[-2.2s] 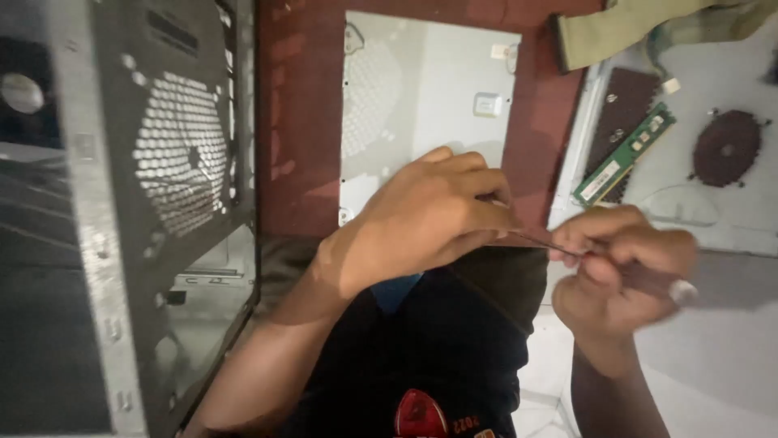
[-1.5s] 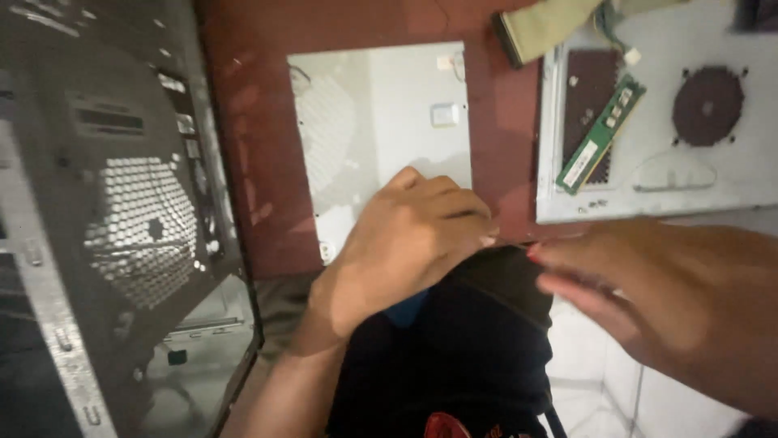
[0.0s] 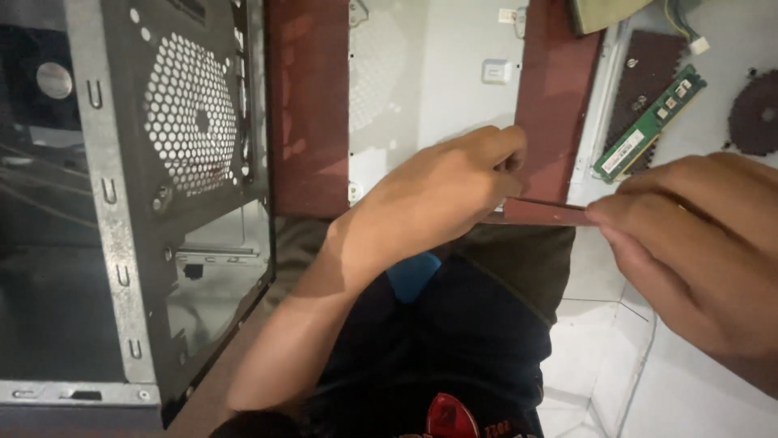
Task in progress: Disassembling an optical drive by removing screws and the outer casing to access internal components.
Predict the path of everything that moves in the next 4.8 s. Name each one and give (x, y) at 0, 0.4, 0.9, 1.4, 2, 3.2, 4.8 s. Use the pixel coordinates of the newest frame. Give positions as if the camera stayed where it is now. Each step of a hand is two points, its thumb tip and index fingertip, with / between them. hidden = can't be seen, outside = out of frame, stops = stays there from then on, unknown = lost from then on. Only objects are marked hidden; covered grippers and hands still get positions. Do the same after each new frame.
red-collared screwdriver: (583, 209) (609, 252) (629, 285) (640, 275) (387, 197) stops
left hand: (480, 179)/(474, 198) (471, 186)/(493, 196) (537, 80)/(547, 94) (309, 186)/(328, 164) (351, 210)/(349, 186) (359, 214)/(356, 192) (339, 208)/(340, 199)

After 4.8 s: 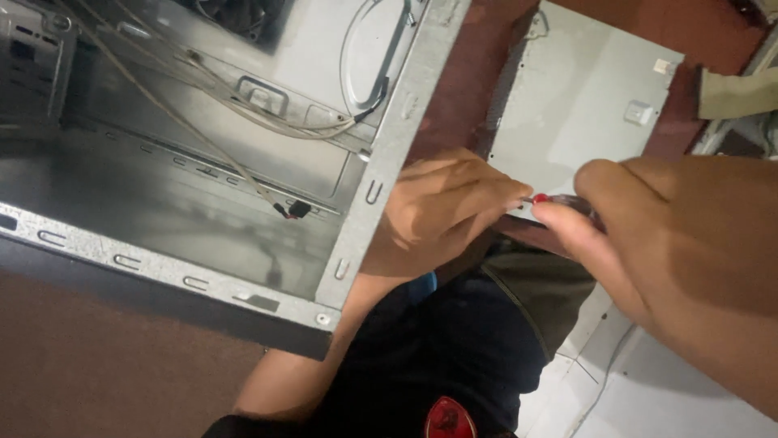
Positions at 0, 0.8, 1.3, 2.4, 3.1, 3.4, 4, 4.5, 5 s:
red-collared screwdriver: (541, 201) (520, 199) (543, 227) (557, 219) (565, 151) outside outside outside outside
left hand: (513, 195)/(523, 187) (513, 194)/(482, 205) (524, 206)/(503, 212) (534, 217)/(550, 209) (591, 165)/(599, 154) outside (766, 53)/outside (768, 51)/(766, 55) (755, 67)/(763, 60)
right hand: (547, 223)/(647, 252) (522, 231)/(592, 238) (529, 277)/(551, 211) (511, 215)/(524, 216) (692, 189)/(692, 187) outside outside outside outside

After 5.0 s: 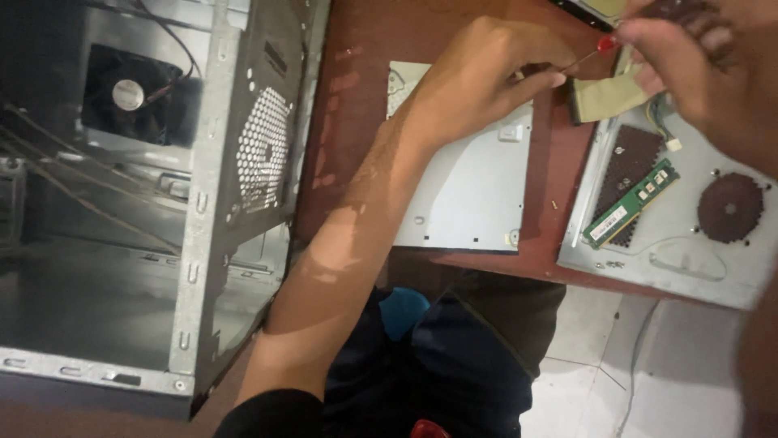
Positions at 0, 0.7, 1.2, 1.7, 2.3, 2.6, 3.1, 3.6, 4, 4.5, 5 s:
red-collared screwdriver: (605, 45) (569, 67) (574, 59) (599, 42) outside (389, 159) (361, 56) (364, 34) (350, 42) (370, 34) (412, 14)
left hand: (564, 77)/(570, 70) (566, 76)/(549, 73) (570, 69)/(564, 76) (570, 72)/(573, 61) (567, 36)/(561, 33) (456, 136)/(455, 125) (387, 83)/(388, 51) (379, 68)/(389, 35) (391, 63)/(392, 33) (380, 65)/(390, 33) (388, 68)/(388, 50)
right hand: (630, 14)/(624, 37) (633, 56)/(601, 63) (616, 53)/(600, 68) (613, 46)/(603, 16) (525, 86)/(539, 86) (530, 83)/(534, 72) (555, 187)/(546, 189) (550, 211)/(541, 199) (545, 223)/(539, 193) (539, 188)/(530, 173) (384, 27)/outside

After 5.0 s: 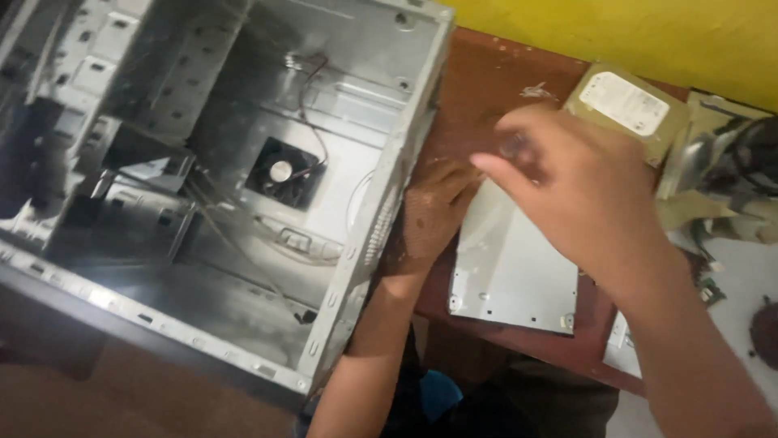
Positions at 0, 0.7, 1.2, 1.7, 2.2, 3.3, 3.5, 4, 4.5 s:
red-collared screwdriver: (511, 151) (497, 154) hidden hidden hidden (700, 425) (711, 372) (675, 336) (668, 324)
left hand: (483, 179)/(485, 168) (476, 176)/(479, 172) (475, 177)/(483, 176) (463, 173)/(487, 172) (477, 184)/(489, 167) (563, 241)/(564, 196) (513, 276)/(494, 215) (488, 312)/(462, 236) (490, 323)/(464, 238)
right hand: (495, 159)/(510, 122) (485, 178)/(487, 133) (477, 170)/(449, 154) (519, 162)/(480, 162) (776, 381)/outside (700, 421)/(705, 425) (741, 370)/(760, 378) (692, 335)/(710, 339) (683, 321)/(700, 322)

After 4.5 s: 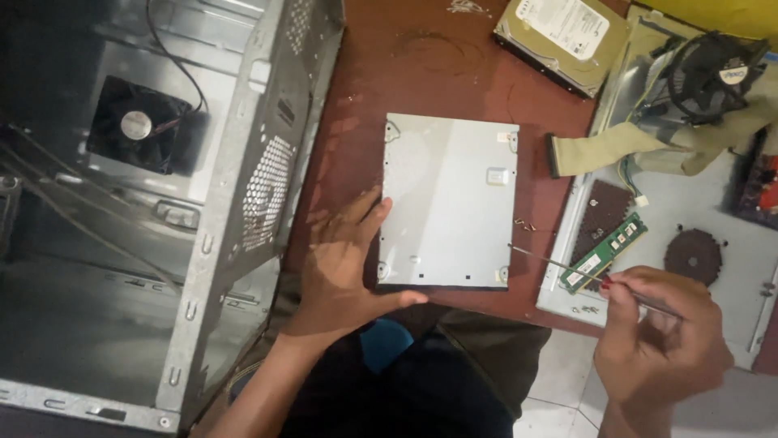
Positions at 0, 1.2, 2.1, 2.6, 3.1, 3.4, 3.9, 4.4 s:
red-collared screwdriver: (607, 283) (588, 323) (608, 300) (555, 279) stops
silver drive cover plate: (447, 202) (447, 202) (447, 202) (447, 202) (447, 202) (447, 202) (447, 202) (441, 237)
optical drive body: (447, 206) (447, 206) (447, 206) (447, 206) (447, 206) (451, 207) (449, 209) (441, 250)
left hand: (424, 297)/(387, 203) (418, 290)/(381, 198) (400, 289)/(372, 236) (389, 293)/(376, 260) (387, 297)/(380, 266) (391, 303)/(383, 277) (389, 298)/(382, 283) (367, 318)/(416, 305)
right hand: (622, 280)/(640, 279) (590, 325)/(588, 315) (606, 304)/(608, 286) (547, 283)/(559, 274) (503, 294)/(515, 274) (500, 296)/(511, 284) (486, 299)/(503, 293) (401, 222)/(438, 143)

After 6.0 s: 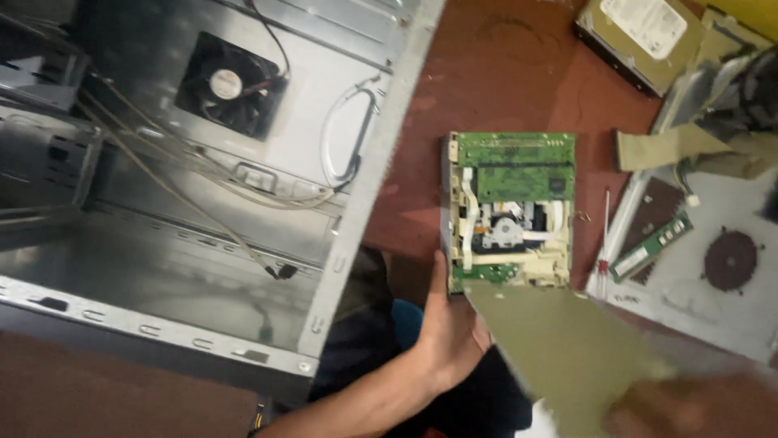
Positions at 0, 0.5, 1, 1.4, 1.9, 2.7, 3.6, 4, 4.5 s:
silver drive cover plate: (571, 359) (531, 390) (591, 394) outside outside hidden outside (754, 265) outside
left hand: (441, 257)/(513, 257) (494, 371)/(504, 342) (583, 405)/(581, 379) (472, 347)/(481, 327) (435, 319)/(438, 313) (451, 313)/(454, 309) (442, 314)/(444, 309) (451, 316)/(455, 309) (494, 199)/(474, 136)
right hand: outside/(655, 414) outside outside/(552, 414) (760, 406)/outside outside outside (747, 336)/(721, 335) (717, 316)/(690, 334) (527, 315)/(495, 309)

